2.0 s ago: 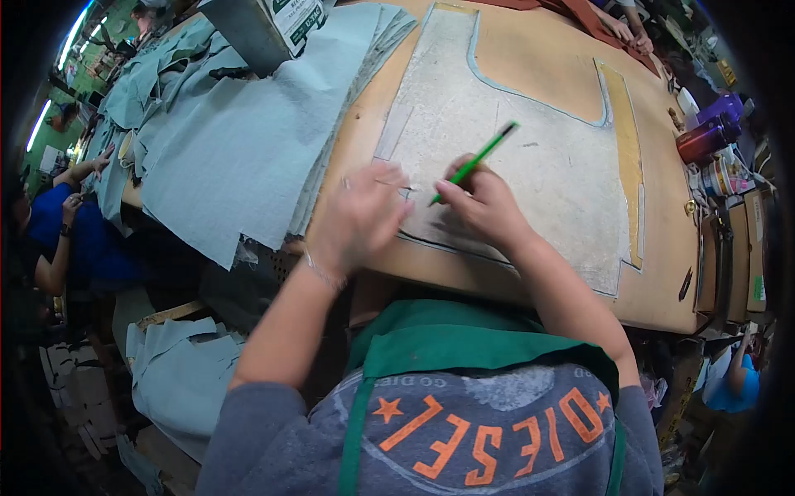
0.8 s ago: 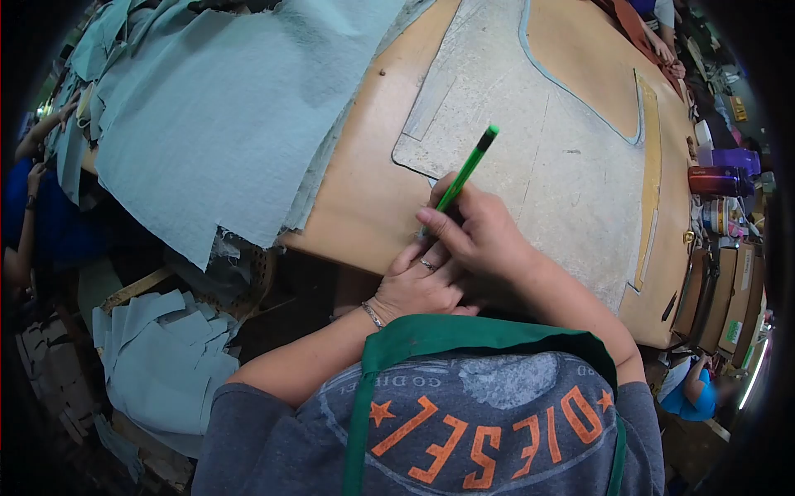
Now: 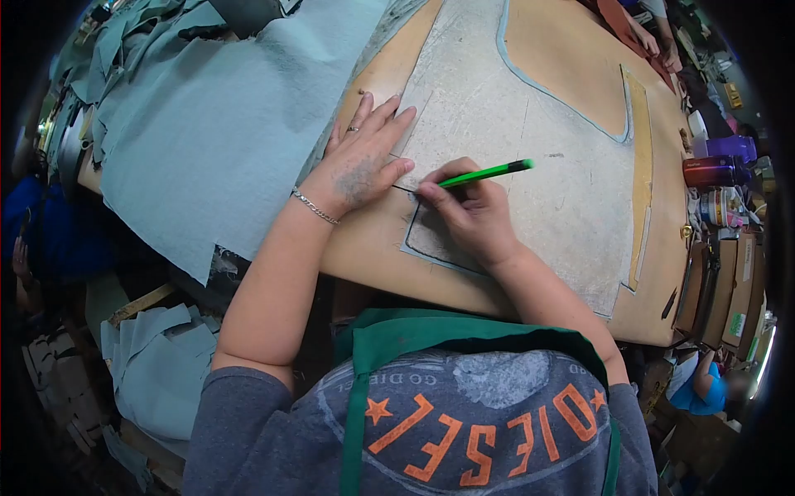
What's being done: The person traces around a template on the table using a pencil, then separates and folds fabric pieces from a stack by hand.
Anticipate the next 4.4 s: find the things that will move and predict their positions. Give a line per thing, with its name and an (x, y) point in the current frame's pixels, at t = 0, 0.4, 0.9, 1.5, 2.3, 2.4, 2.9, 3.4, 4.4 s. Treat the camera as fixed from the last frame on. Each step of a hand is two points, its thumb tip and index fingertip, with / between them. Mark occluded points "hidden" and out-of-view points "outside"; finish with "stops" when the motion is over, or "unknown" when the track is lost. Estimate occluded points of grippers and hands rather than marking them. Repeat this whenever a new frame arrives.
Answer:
green pencil: (479, 175) (468, 167) (667, 222) (676, 248) (584, 90) (614, 139) (641, 221) (641, 221) (650, 123)
left hand: (408, 165)/(409, 114) (408, 167)/(410, 117) (412, 166)/(411, 111) (515, 189)/(508, 132) (527, 146)/(518, 94) (531, 147)/(520, 93) (528, 145)/(516, 96) (528, 142)/(521, 97) (520, 72)/(507, 48)
right hand: (423, 192)/(434, 187) (419, 189)/(430, 184) (645, 224)/(646, 216) (664, 257)/(659, 260) (581, 110)/(575, 103) (616, 159)/(616, 152) (640, 234)/(646, 235) (638, 235)/(644, 235) (641, 115)/(626, 121)

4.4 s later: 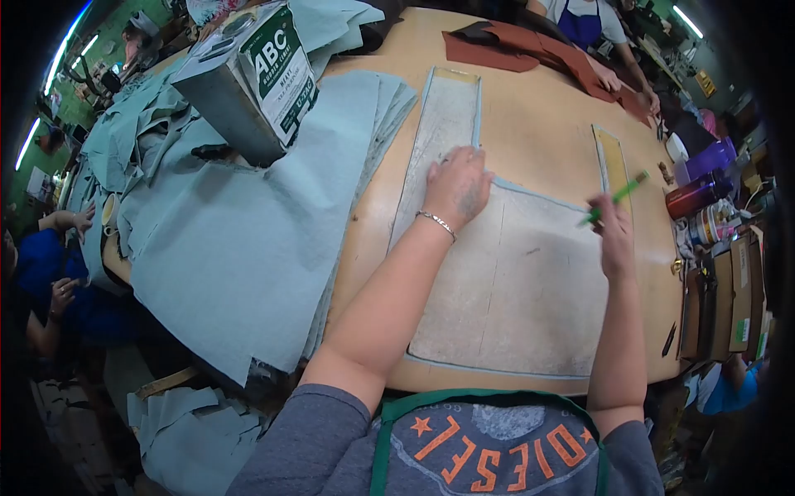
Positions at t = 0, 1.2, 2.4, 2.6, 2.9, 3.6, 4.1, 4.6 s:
green pencil: (614, 200) (450, 40) (484, 50) (515, 74) (514, 72) (462, 44) (463, 43) (473, 47)
left hand: (492, 183)/(480, 158) (473, 153)/(453, 127) (473, 153)/(454, 126) (474, 148)/(458, 125) (470, 94)/(460, 81) stops
right hand: (604, 196)/(592, 204) (437, 51)/(440, 48) (464, 49)/(468, 52) (496, 66)/(496, 72) (493, 66)/(495, 71) (441, 51)/(446, 53) (446, 54)/(452, 54) (457, 57)/(462, 56)

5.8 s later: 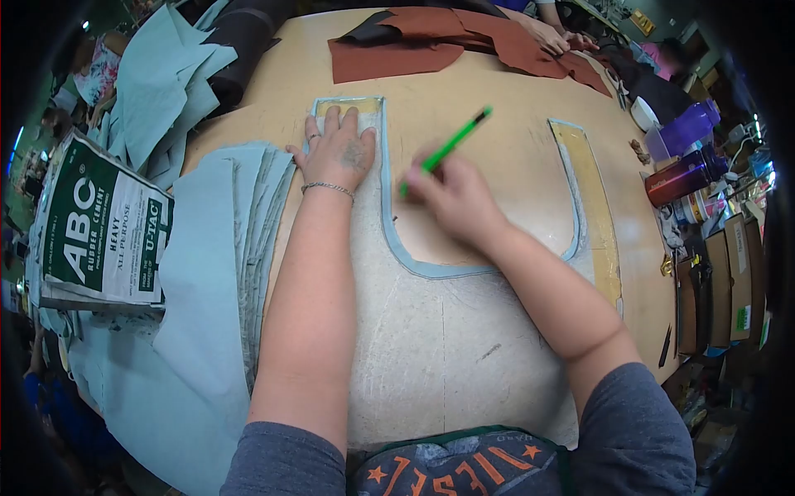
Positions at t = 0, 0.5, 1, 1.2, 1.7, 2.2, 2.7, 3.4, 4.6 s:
green pencil: (445, 150) (407, 81) (436, 300) (538, 272) (612, 259) (611, 250) (618, 247) stops
left hand: (367, 133)/(349, 111) (367, 133)/(349, 111) (367, 134)/(349, 112) (368, 132)/(349, 111) (370, 131)/(346, 112) (455, 261)/(443, 230) (567, 358)/(571, 324) (573, 348)/(576, 333) (568, 348)/(570, 332)
right hand: (407, 174)/(412, 177) (383, 97)/(392, 95) (423, 291)/(422, 281) (500, 281)/(505, 272) (588, 258)/(586, 253) (594, 250)/(588, 249) (608, 244)/(596, 247) stops

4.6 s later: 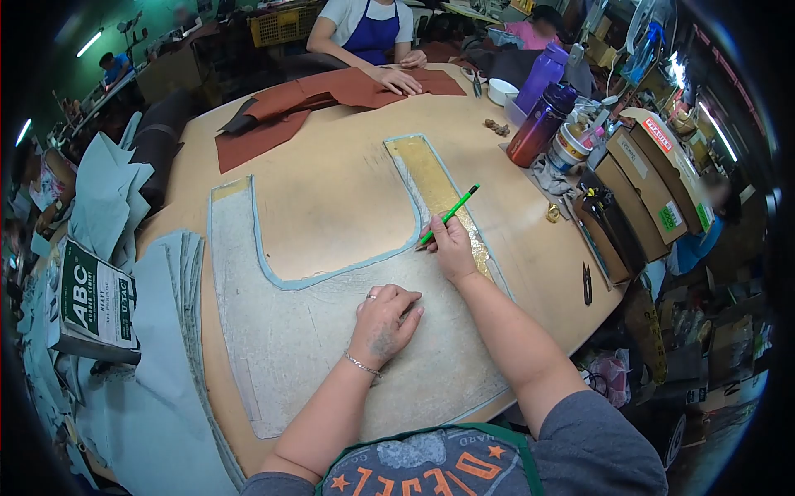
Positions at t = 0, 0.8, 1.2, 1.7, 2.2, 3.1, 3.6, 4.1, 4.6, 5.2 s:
green pencil: (450, 216) (449, 216) (445, 218) (318, 205) (258, 170) (431, 220) (415, 151) (291, 224) (287, 260) (429, 169)
right hand: (435, 216)/(430, 225) (433, 217)/(430, 225) (433, 216)/(429, 226) (300, 210)/(300, 213) (247, 182)/(252, 180) (409, 233)/(410, 235) (406, 163)/(407, 167) (276, 233)/(277, 235) (273, 275)/(278, 270) (418, 186)/(419, 189)

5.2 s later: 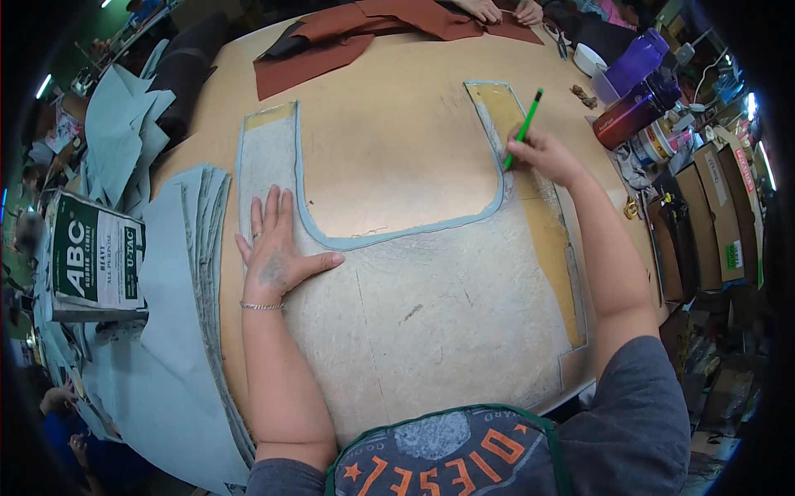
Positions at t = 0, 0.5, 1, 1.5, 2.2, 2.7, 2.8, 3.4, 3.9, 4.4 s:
green pencil: (524, 128) (549, 85) (540, 71) (511, 57) (512, 59) (501, 57) (499, 57) (493, 56) (488, 52) (545, 73)
left hand: (341, 271)/(282, 196) (340, 252)/(291, 191) (499, 129)/(485, 102) (499, 133)/(486, 102) (464, 81)/(454, 78) (454, 76)/(441, 71) (450, 77)/(436, 69) (482, 100)/(463, 78) (483, 100)/(464, 79) (488, 102)/(478, 80)
right hand: (509, 144)/(508, 148) (538, 77)/(532, 80) (531, 76)/(530, 87) (486, 58)/(485, 61) (484, 59)/(488, 62) (477, 64)/(481, 66) (474, 66)/(479, 67) (470, 69)/(475, 68) (473, 69)/(480, 68) (522, 71)/(524, 74)

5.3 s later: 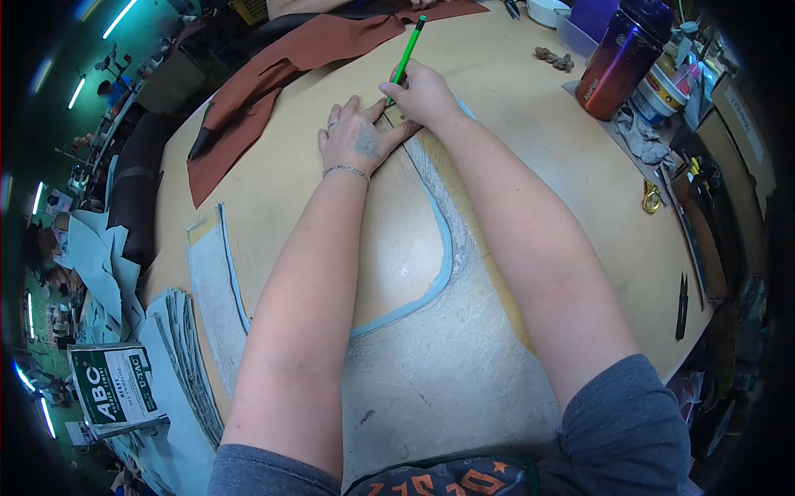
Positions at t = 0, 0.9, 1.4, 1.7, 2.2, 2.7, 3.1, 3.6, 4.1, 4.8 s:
green pencil: (406, 58) (474, 64) (556, 166) (475, 62) (606, 264) (634, 367) (636, 403) (613, 368) (598, 360) (575, 405)
U-shaped gray template with yellow tape: (378, 397) (378, 397) (378, 397) (378, 397) (378, 397) (378, 397) (378, 397) (378, 397) (386, 418) (375, 442)
left hand: (419, 129)/(381, 101) (492, 201)/(445, 149) (493, 201)/(442, 155) (492, 200)/(444, 154) (545, 326)/(539, 304) (562, 419)/(572, 378) (562, 420)/(570, 379) (382, 470)/(356, 458) (247, 433)/(240, 426) (253, 452)/(235, 437)
right hand: (384, 88)/(397, 82) (450, 83)/(457, 80) (526, 182)/(529, 174) (456, 89)/(464, 85) (578, 291)/(584, 282) (603, 383)/(612, 373) (606, 410)/(614, 402) (613, 394)/(606, 384) (573, 402)/(585, 374) (565, 437)/(579, 394)

